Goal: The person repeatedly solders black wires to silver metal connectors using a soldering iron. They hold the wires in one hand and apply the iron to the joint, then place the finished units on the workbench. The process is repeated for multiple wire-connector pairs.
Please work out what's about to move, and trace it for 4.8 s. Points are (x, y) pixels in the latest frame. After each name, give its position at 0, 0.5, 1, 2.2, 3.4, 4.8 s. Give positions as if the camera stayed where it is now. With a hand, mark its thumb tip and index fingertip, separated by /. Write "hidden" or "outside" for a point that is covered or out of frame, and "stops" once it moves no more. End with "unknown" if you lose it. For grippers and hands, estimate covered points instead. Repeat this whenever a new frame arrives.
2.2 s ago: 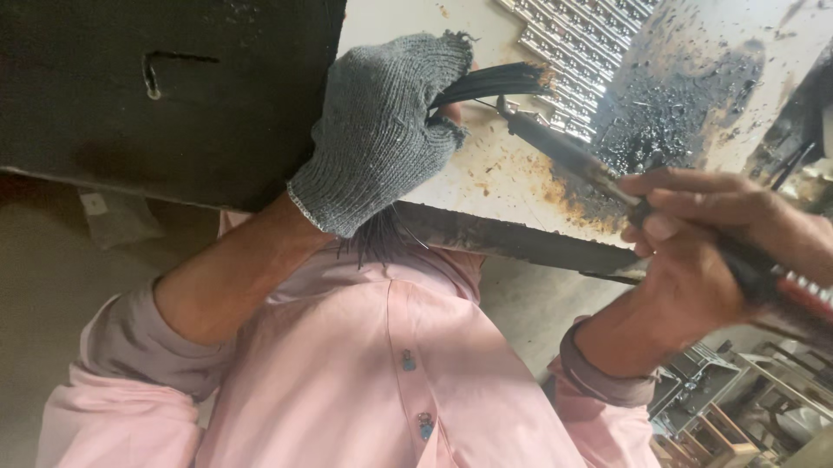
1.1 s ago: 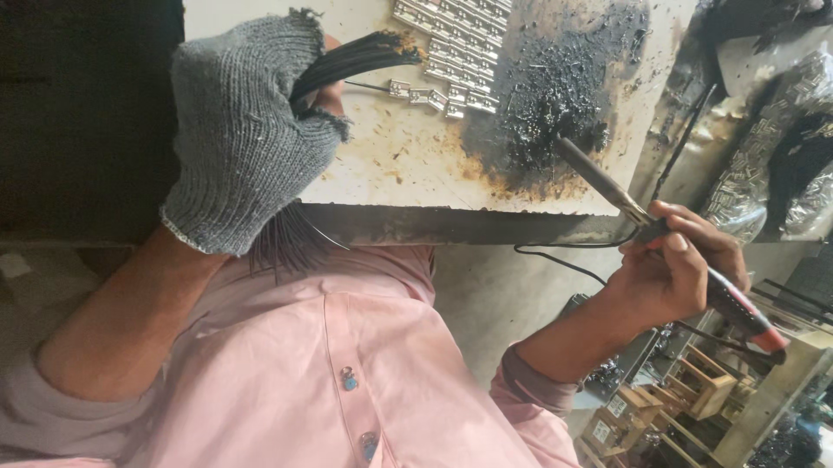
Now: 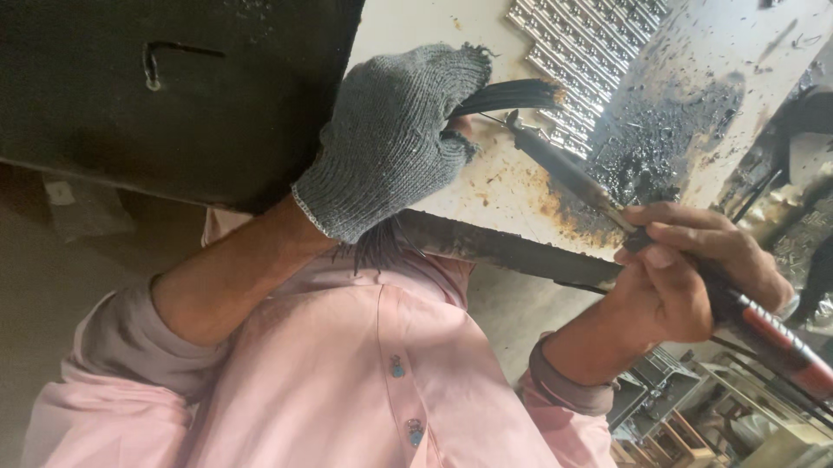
soldering iron with red and black handle: (635, 238) (664, 224) (723, 313) (685, 278) (650, 249) (676, 278)
bundle of black wires: (466, 103) (472, 103) (469, 116) (495, 128) (497, 128) (523, 132)
left hand: (467, 130)/(475, 78) (468, 126)/(476, 83) (467, 122)/(482, 112) (514, 132)/(523, 130) (504, 138)/(511, 108) (540, 134)/(542, 134)
right hand: (669, 237)/(673, 229) (728, 240)/(712, 233) (766, 346)/(748, 346) (714, 274)/(716, 288) (693, 248)/(689, 253) (724, 300)/(710, 287)

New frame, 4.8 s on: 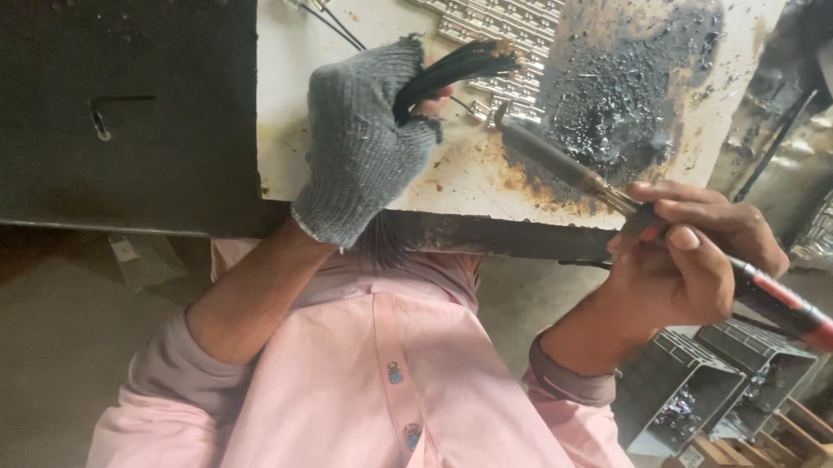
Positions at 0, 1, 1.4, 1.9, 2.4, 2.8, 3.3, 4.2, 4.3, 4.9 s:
soldering iron with red and black handle: (642, 220) (691, 205) (721, 254) (722, 254) (657, 217) (623, 222) (700, 230) (719, 258) (717, 262) (666, 212)
bundle of black wires: (416, 90) (428, 81) (256, 142) (386, 135) (440, 112) (443, 113) (442, 115) (340, 144) (401, 142) (458, 94)
left hand: (436, 88)/(436, 87) (430, 96)/(421, 73) (261, 62)/(279, 61) (407, 131)/(407, 140) (444, 126)/(443, 108) (443, 128)/(437, 111) (442, 131)/(434, 113) (356, 136)/(352, 153) (435, 131)/(432, 148) (463, 109)/(467, 100)
right hand: (699, 234)/(684, 223) (776, 239)/(759, 222) (782, 278)/(760, 264) (788, 285)/(763, 280) (711, 234)/(725, 224) (677, 228)/(665, 221) (767, 261)/(755, 248) (774, 282)/(759, 274) (765, 287)/(751, 277) (715, 225)/(703, 235)

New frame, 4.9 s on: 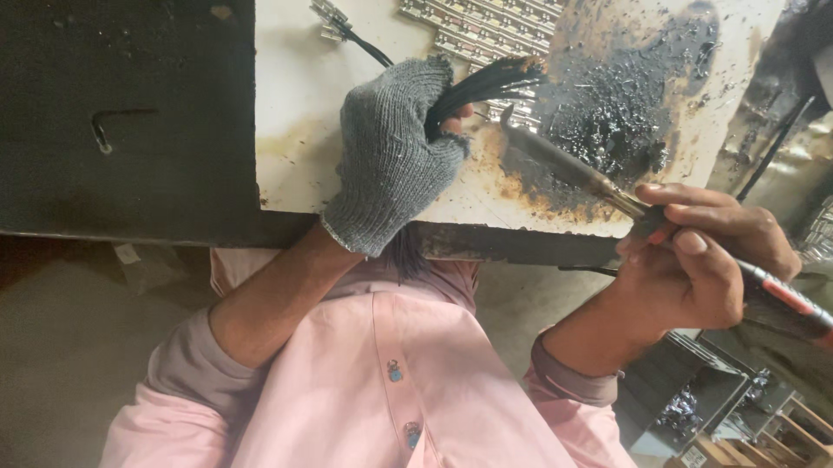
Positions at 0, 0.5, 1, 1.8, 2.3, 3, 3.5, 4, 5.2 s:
soldering iron with red and black handle: (652, 220) (628, 213) (630, 210) (707, 261) (681, 250) (648, 184) (630, 173) (621, 171) (711, 259)
bundle of black wires: (446, 104) (453, 98) (453, 103) (155, 65) (379, 67) (382, 51) (391, 42) (400, 44) (134, 159)
left hand: (452, 118)/(455, 110) (463, 119)/(455, 101) (456, 123)/(456, 106) (182, 69)/(200, 60) (420, 85)/(406, 86) (411, 64)/(408, 55) (406, 66)/(399, 49) (407, 71)/(400, 48) (117, 54)/(149, 77)
right hand: (700, 233)/(688, 243) (675, 217)/(663, 208) (689, 221)/(671, 226) (753, 279)/(732, 264) (733, 274)/(717, 263) (707, 196)/(688, 185) (683, 180)/(662, 172) (676, 162)/(669, 164) (766, 281)/(739, 272)

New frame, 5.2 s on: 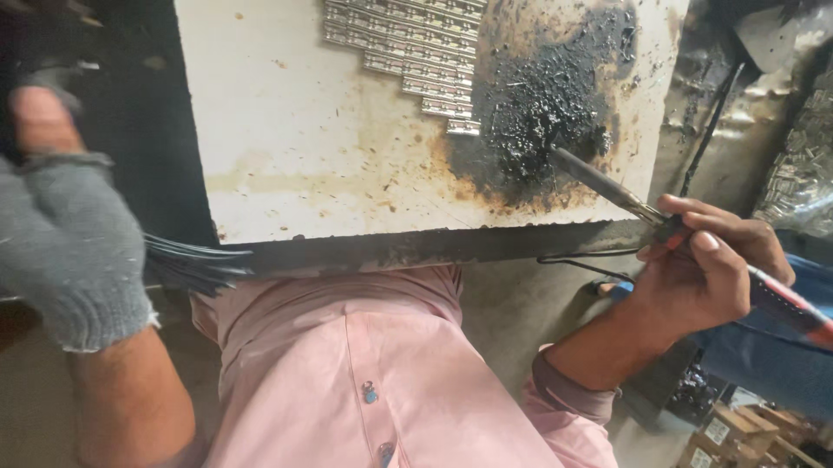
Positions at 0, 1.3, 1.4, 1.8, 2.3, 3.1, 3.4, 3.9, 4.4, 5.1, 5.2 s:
soldering iron with red and black handle: (668, 227) (567, 131) (566, 124) (740, 200) (667, 225) (595, 155) (588, 142) (554, 116) (530, 91) (570, 107) (688, 155)
bundle of black wires: (78, 208) (335, 53) (335, 55) (337, 52) (48, 173) (230, 44) (223, 34) (251, 6) (274, 0) (267, 3) (260, 0)
left hand: (44, 109)/(84, 127) (347, 71)/(333, 50) (347, 70)/(333, 49) (339, 59)/(336, 61) (38, 99)/(52, 80) (289, 32)/(281, 28) (283, 27)/(275, 27) outside/(283, 5) outside/(274, 2) (290, 2)/(264, 13) outside/(267, 9)
right hand: (720, 241)/(696, 236) (620, 112)/(604, 110) (623, 112)/(607, 119) (818, 221)/(777, 202) (706, 238)/(700, 233) (659, 156)/(636, 164) (650, 138)/(630, 150) (604, 116)/(586, 110) (579, 76)/(564, 80) (635, 108)/(621, 86) (755, 181)/(734, 148)

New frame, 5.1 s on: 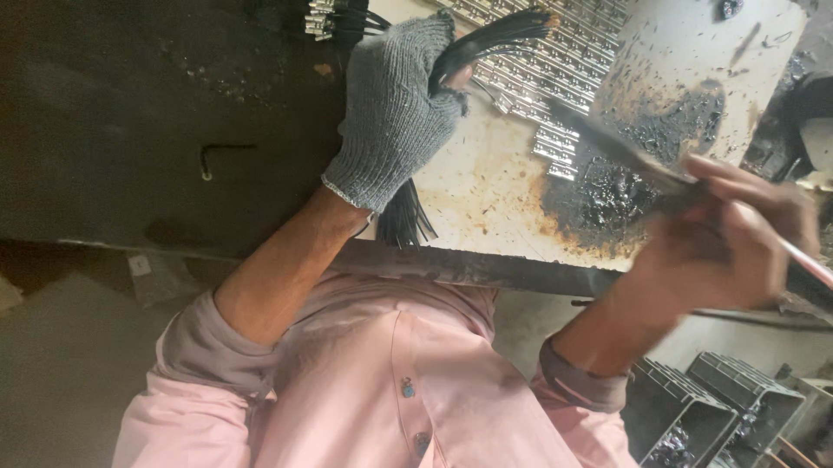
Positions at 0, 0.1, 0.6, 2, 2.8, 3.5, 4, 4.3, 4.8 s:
soldering iron with red and black handle: (687, 195) (770, 250) (716, 301) (634, 207) (733, 301) (720, 279) (691, 208) (680, 188) (626, 224)
bundle of black wires: (449, 61) (450, 61) (228, 161) (455, 84) (373, 114) (471, 123) (487, 99) (494, 98) (497, 98)
left hand: (468, 64)/(444, 68) (470, 57)/(454, 68) (289, 108)/(280, 119) (463, 92)/(456, 72) (391, 121)/(391, 116) (496, 128)/(503, 125) (515, 103)/(507, 97) (504, 103)/(492, 100) (504, 106)/(488, 97)
right hand: (747, 210)/(736, 190) (826, 282)/(812, 253) (761, 324)/(743, 314) (654, 197)/(643, 197) (782, 326)/(763, 314) (770, 297)/(752, 303) (746, 220)/(723, 223) (734, 196)/(716, 203) (636, 220)/(628, 227)

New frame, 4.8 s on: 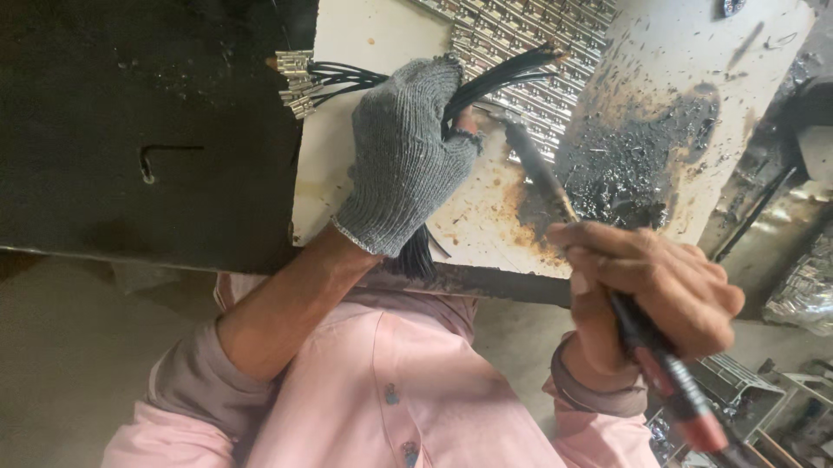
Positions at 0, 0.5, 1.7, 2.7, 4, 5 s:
soldering iron with red and black handle: (588, 254) (743, 252) (660, 280) (694, 266) (672, 298) (649, 265)
bundle of black wires: (461, 100) (461, 100) (467, 151) (479, 141) (468, 165) (476, 158)
left hand: (468, 110)/(451, 100) (468, 111)/(449, 105) (483, 150)/(485, 153) (472, 158)/(472, 150) (486, 162)/(485, 165) (478, 170)/(473, 149)
right hand: (598, 250)/(590, 257) (814, 281)/(784, 283) (712, 303)/(693, 296) (770, 294)/(740, 279) (722, 322)/(704, 308) (696, 273)/(687, 265)

